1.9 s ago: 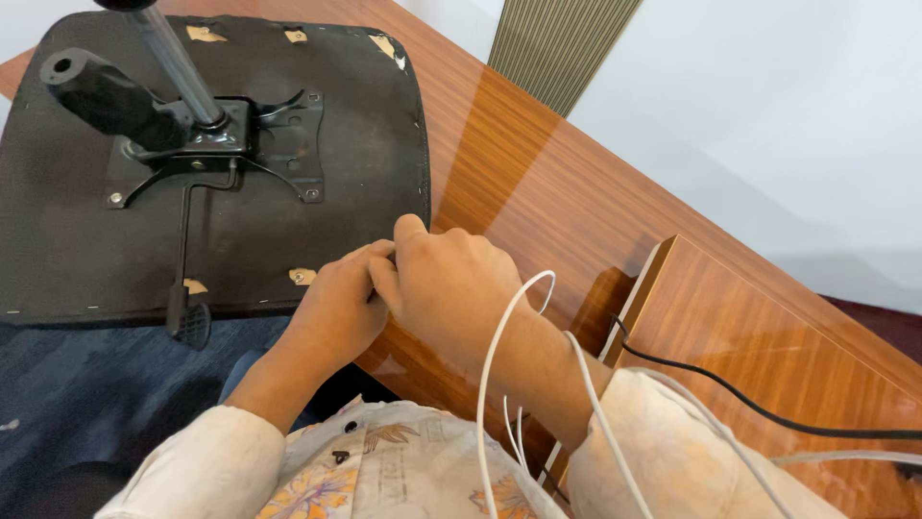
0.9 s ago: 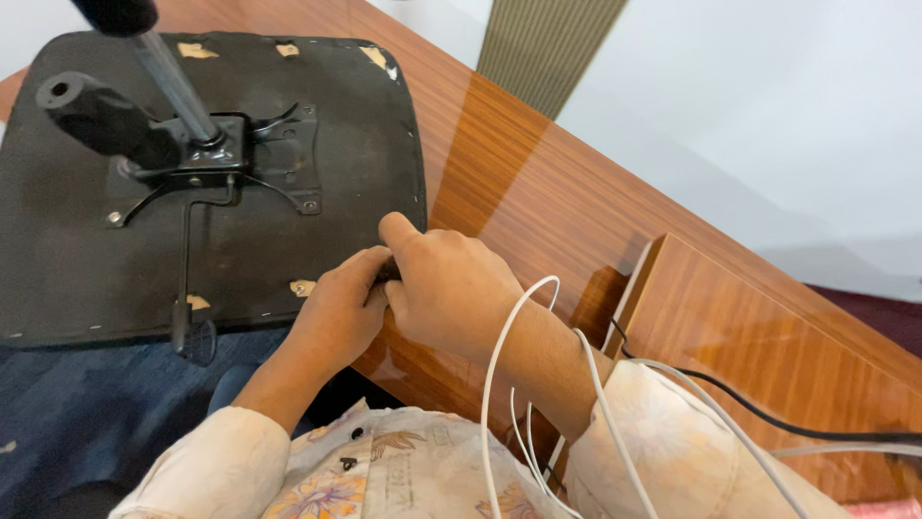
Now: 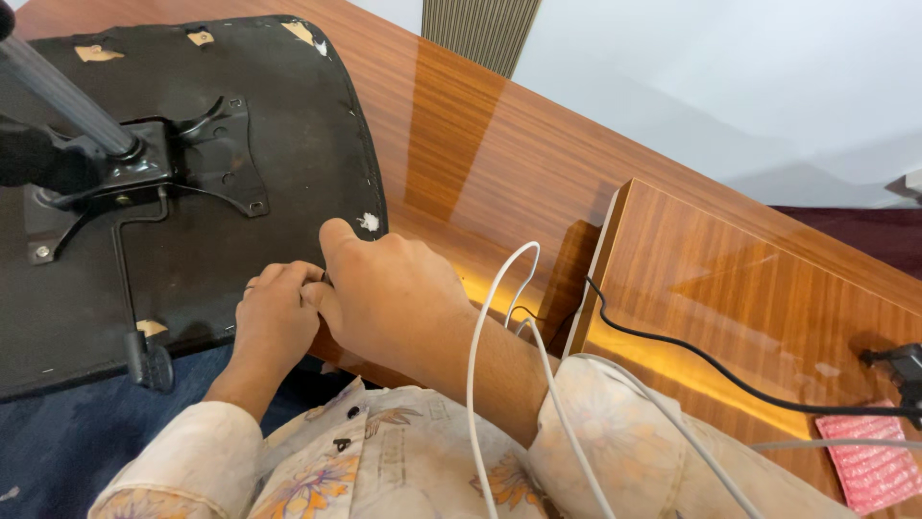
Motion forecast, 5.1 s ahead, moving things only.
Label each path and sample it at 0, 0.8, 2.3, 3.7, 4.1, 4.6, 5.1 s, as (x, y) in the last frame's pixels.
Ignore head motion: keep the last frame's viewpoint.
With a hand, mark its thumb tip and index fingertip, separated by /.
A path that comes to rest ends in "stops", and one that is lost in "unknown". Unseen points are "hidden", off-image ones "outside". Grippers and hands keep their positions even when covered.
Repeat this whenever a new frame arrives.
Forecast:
black-handled screwdriver: (323, 280) (358, 291) (379, 336) (373, 336) (378, 332) (377, 326) (382, 320)
left hand: (314, 290)/(320, 276) (316, 285)/(312, 288) (354, 330)/(372, 311) (370, 358)/(382, 322) (375, 354)/(387, 310) (366, 355)/(380, 307) (371, 348)/(386, 301)
right hand: (314, 297)/(349, 268) (377, 332)/(381, 283) (399, 380)/(409, 335) (393, 352)/(397, 347) (397, 332)/(396, 332) (403, 326)/(398, 336) (397, 334)/(406, 327)

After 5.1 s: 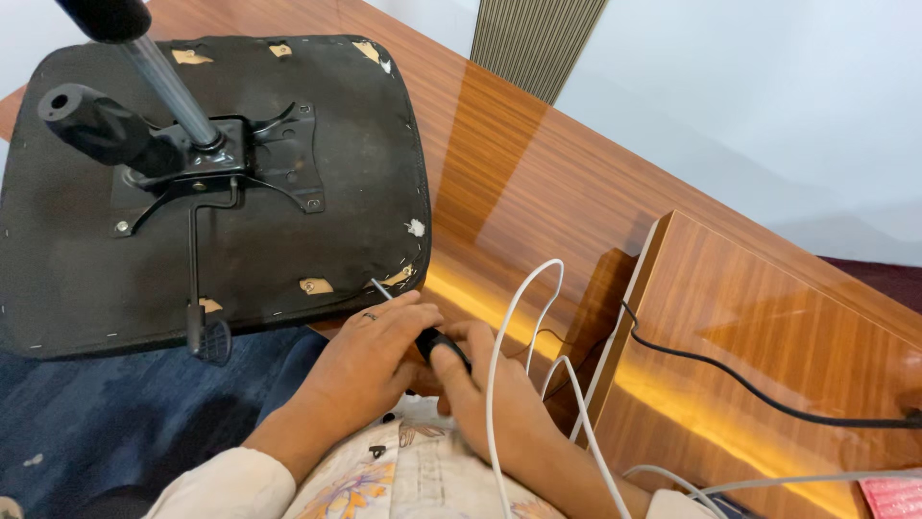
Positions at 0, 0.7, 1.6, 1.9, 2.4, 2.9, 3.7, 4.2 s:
black-handled screwdriver: (425, 336) (423, 321) (407, 310) (412, 308) (405, 311) (400, 304) (395, 319) (384, 323)
left hand: (410, 361)/(430, 317) (407, 340)/(424, 305) (403, 335)/(418, 293) (400, 329)/(422, 293) (408, 335)/(417, 298) (397, 316)/(401, 281) (396, 331)/(406, 296) (393, 326)/(406, 307)
right hand: (440, 352)/(447, 345) (431, 336)/(460, 336) (418, 346)/(424, 305) (423, 309)/(452, 309) (411, 332)/(429, 317) (400, 338)/(424, 301) (384, 343)/(415, 315) (410, 369)/(406, 318)

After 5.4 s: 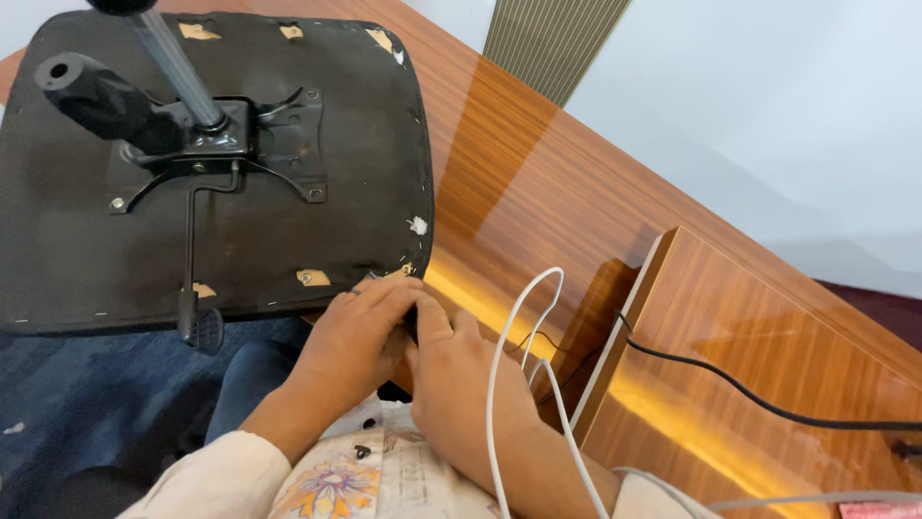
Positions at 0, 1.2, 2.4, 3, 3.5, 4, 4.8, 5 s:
black-handled screwdriver: (411, 320) (418, 311) hidden hidden hidden hidden (373, 312) (376, 308)
left hand: (399, 333)/(417, 294) (407, 320)/(415, 298) (399, 314)/(410, 294) (378, 299)/(392, 275) (376, 294)/(392, 272) (368, 308)/(391, 272) (378, 311)/(388, 267) (347, 325)/(347, 280)
right hand: (413, 364)/(432, 312) (413, 360)/(396, 296) (398, 350)/(403, 313) (398, 340)/(374, 303) (406, 339)/(382, 291) (376, 319)/(399, 283) (367, 335)/(386, 298) (356, 324)/(399, 308)

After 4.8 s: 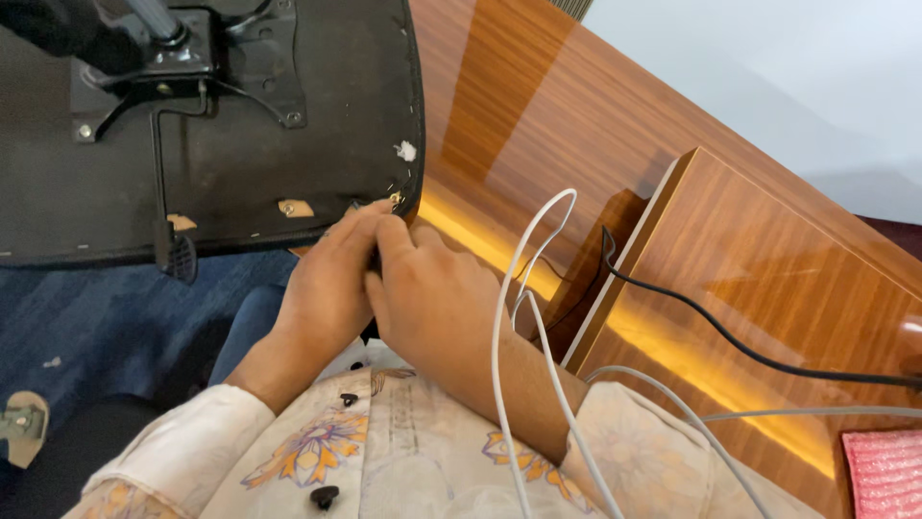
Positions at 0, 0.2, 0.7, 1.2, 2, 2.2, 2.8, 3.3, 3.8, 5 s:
black-handled screwdriver: (375, 257) (377, 252) (346, 284) (326, 294) (326, 290) (330, 290) (331, 296) (319, 295) (339, 293) (330, 276)
left hand: (381, 257)/(391, 210) (349, 271)/(348, 224) (265, 255)/(247, 225) (235, 241)/(216, 213) (267, 239)/(254, 227) (271, 239)/(261, 228) (265, 251)/(264, 232) (264, 246)/(262, 229) (267, 248)/(263, 229) (284, 253)/(291, 228)
right hand: (366, 279)/(387, 241) (355, 268)/(401, 253) (348, 302)/(381, 282) (321, 320)/(355, 285) (322, 321)/(348, 284) (328, 319)/(353, 279) (332, 322)/(355, 284) (327, 325)/(339, 285) (357, 327)/(362, 286) (345, 321)/(364, 284)

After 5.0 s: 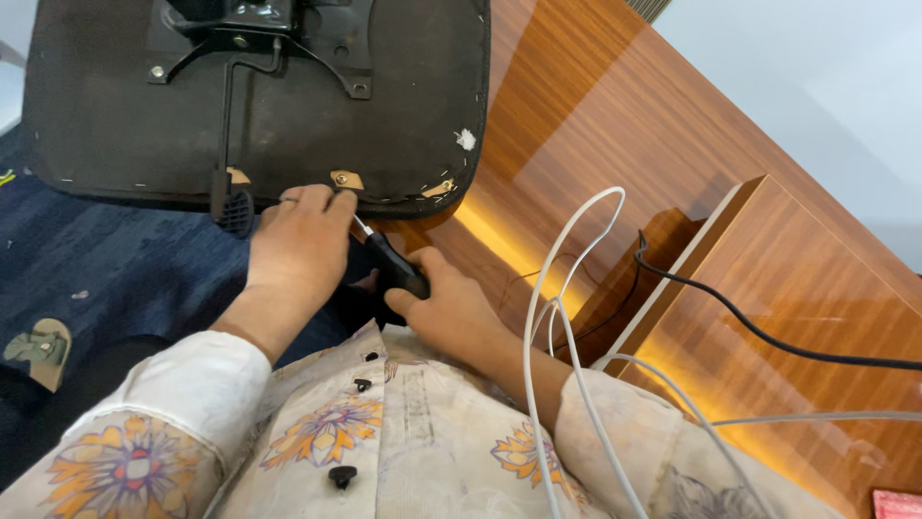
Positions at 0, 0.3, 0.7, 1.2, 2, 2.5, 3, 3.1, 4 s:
black-handled screwdriver: (380, 251) (375, 249) (373, 244) (374, 236) (383, 252) (380, 251) (390, 248) (392, 237) (395, 239)
left hand: (338, 225)/(347, 202) (347, 225)/(342, 214) (343, 220)/(345, 213) (345, 229)/(352, 208) (379, 262)/(386, 247) (371, 267)/(385, 232) (380, 258)/(395, 219) (381, 255)/(390, 214) (383, 255)/(394, 222)
right hand: (390, 295)/(409, 263) (391, 299)/(398, 262) (369, 289)/(391, 255) (380, 258)/(392, 238) (374, 297)/(365, 267) (385, 307)/(385, 243) (398, 298)/(402, 243) (392, 270)/(414, 236) (400, 268)/(396, 216)

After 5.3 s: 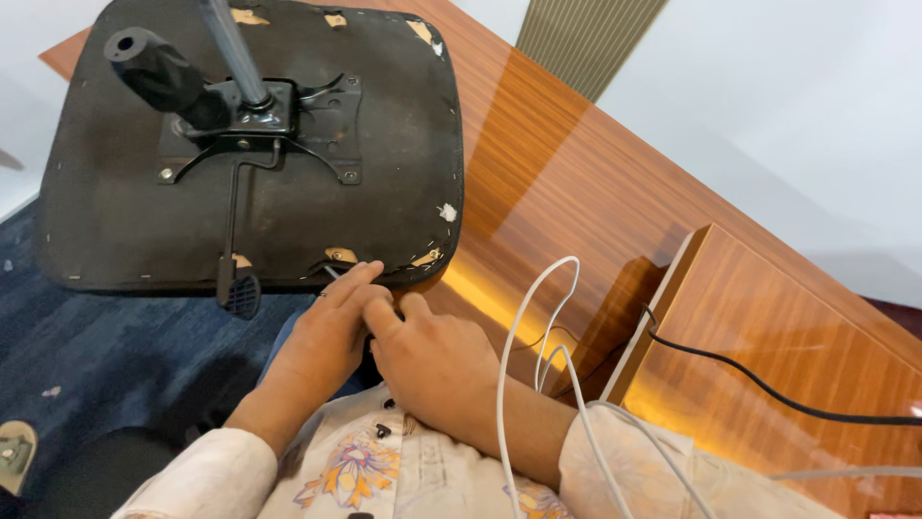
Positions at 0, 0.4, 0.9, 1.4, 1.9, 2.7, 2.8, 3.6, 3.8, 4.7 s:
left hand: (365, 321)/(380, 297) (348, 315)/(364, 283) (358, 320)/(370, 283) (366, 315)/(377, 286) (371, 308)/(380, 281) (372, 308)/(378, 274) (369, 315)/(381, 275) (359, 315)/(372, 278) (363, 314)/(371, 282) (361, 319)/(377, 284)
right hand: (377, 353)/(387, 319) (357, 364)/(366, 302) (351, 349)/(360, 299) (363, 333)/(384, 302) (365, 319)/(395, 300) (372, 336)/(376, 296) (375, 320)/(390, 294) (352, 343)/(383, 316) (338, 333)/(369, 300) (375, 321)/(389, 316)

